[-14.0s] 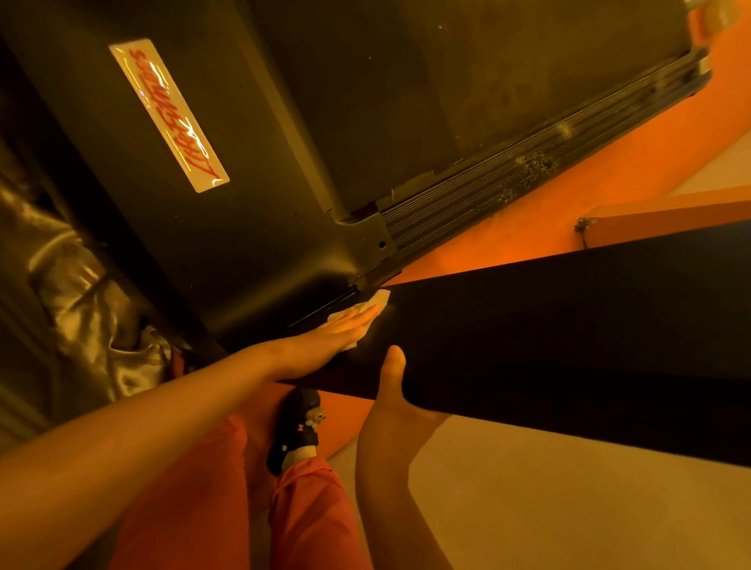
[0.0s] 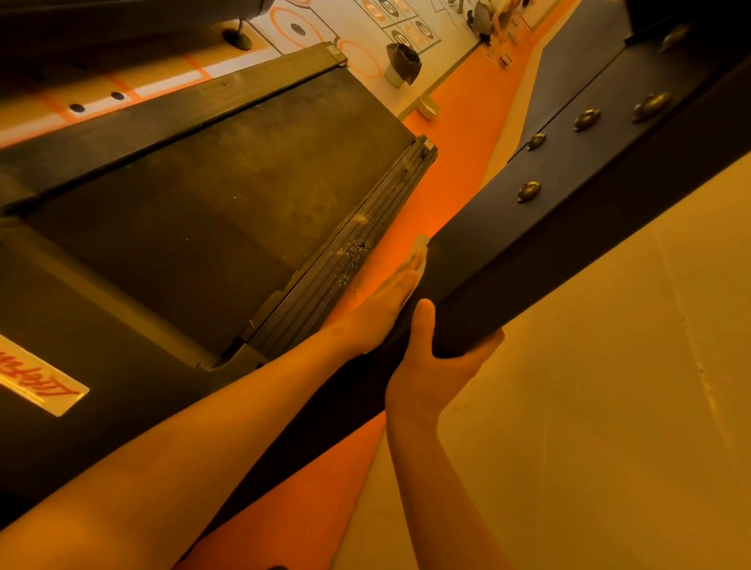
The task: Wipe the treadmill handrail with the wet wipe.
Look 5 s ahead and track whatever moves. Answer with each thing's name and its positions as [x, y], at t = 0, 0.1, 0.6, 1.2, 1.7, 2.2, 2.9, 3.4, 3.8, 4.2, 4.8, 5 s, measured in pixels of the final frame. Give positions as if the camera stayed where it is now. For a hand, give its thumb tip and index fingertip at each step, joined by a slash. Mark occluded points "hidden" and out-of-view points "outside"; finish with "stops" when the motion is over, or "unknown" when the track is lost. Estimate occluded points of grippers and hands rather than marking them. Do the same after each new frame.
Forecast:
white wet wipe: [418, 249] [418, 249] [417, 248] [416, 247] [422, 264] [419, 271] [481, 213] [449, 251] [505, 190] [485, 213] [514, 193] [505, 214]

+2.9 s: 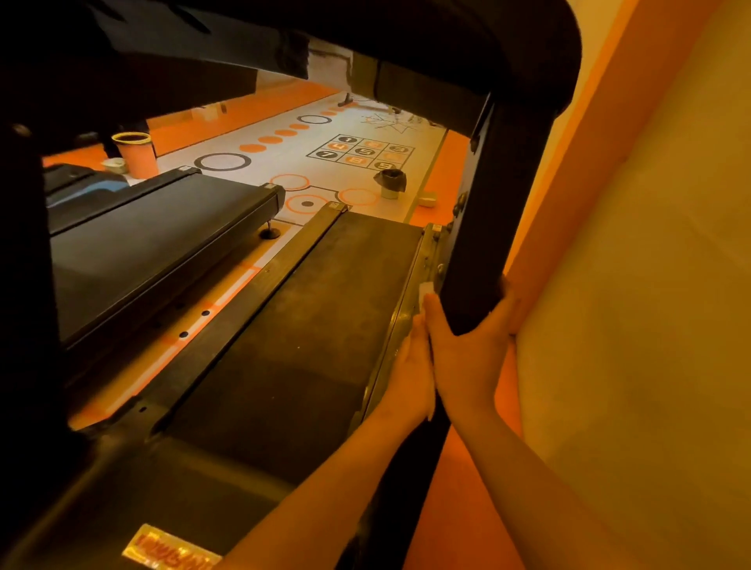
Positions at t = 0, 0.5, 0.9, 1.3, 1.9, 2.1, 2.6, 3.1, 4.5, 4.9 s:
white wet wipe: [425, 296] [417, 331] [430, 275] [427, 294] [429, 277] [420, 298] [427, 273] [425, 287] [434, 280] [434, 309]
left hand: [422, 312]/[449, 309] [423, 336]/[421, 321] [430, 298]/[436, 277] [429, 324]/[429, 298] [437, 292]/[434, 272] [435, 317]/[431, 279] [434, 269]/[441, 269] [426, 298]/[431, 274] [433, 260]/[438, 266] unknown
right hand: [428, 292]/[491, 266] [436, 296]/[491, 268] [441, 296]/[490, 268] [442, 296]/[494, 274] [456, 296]/[496, 276] stops

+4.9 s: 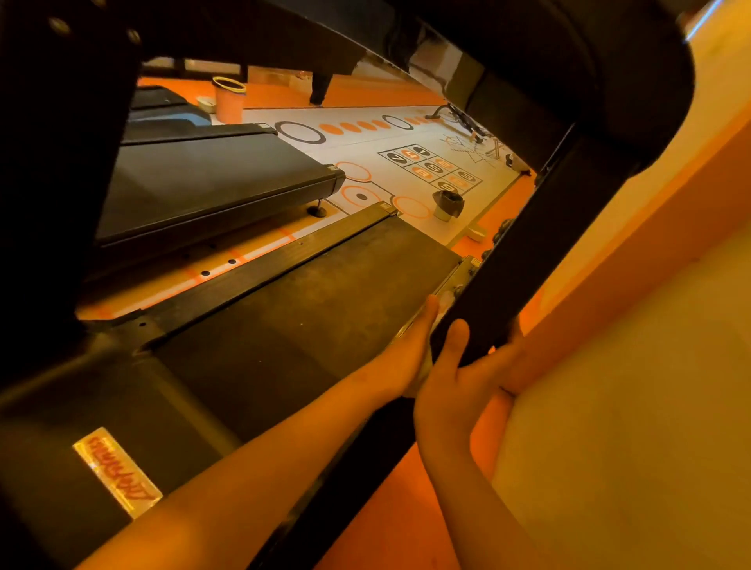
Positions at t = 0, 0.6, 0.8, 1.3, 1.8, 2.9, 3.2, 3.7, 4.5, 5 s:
white wet wipe: [438, 327] [420, 373] [431, 377] [436, 377] [446, 375] [453, 318] [513, 254] [589, 150] [477, 288] [421, 360]

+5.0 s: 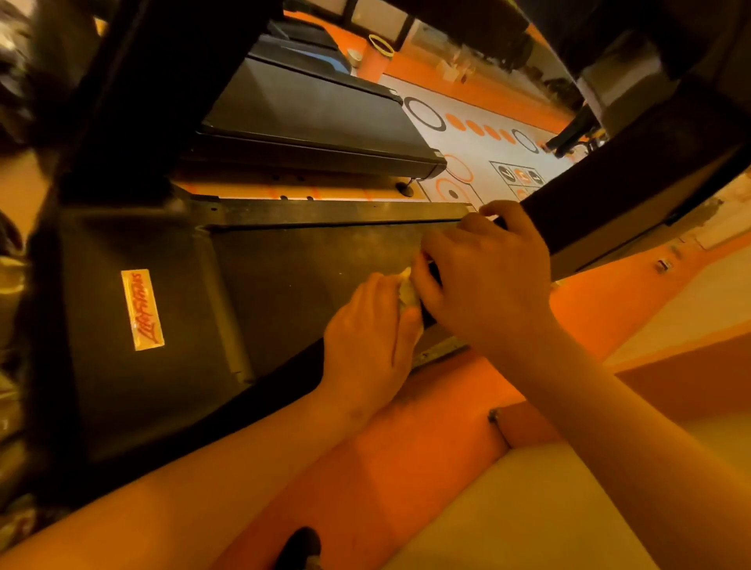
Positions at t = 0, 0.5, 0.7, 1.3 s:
white wet wipe: [407, 290] [349, 323] [347, 324] [315, 343]
left hand: [414, 293]/[405, 293] [348, 327]/[350, 334] [350, 326]/[350, 341] [308, 344]/[313, 355]
right hand: [421, 235]/[442, 259] [420, 230]/[439, 257] [380, 270]/[414, 283] [369, 280]/[393, 299]

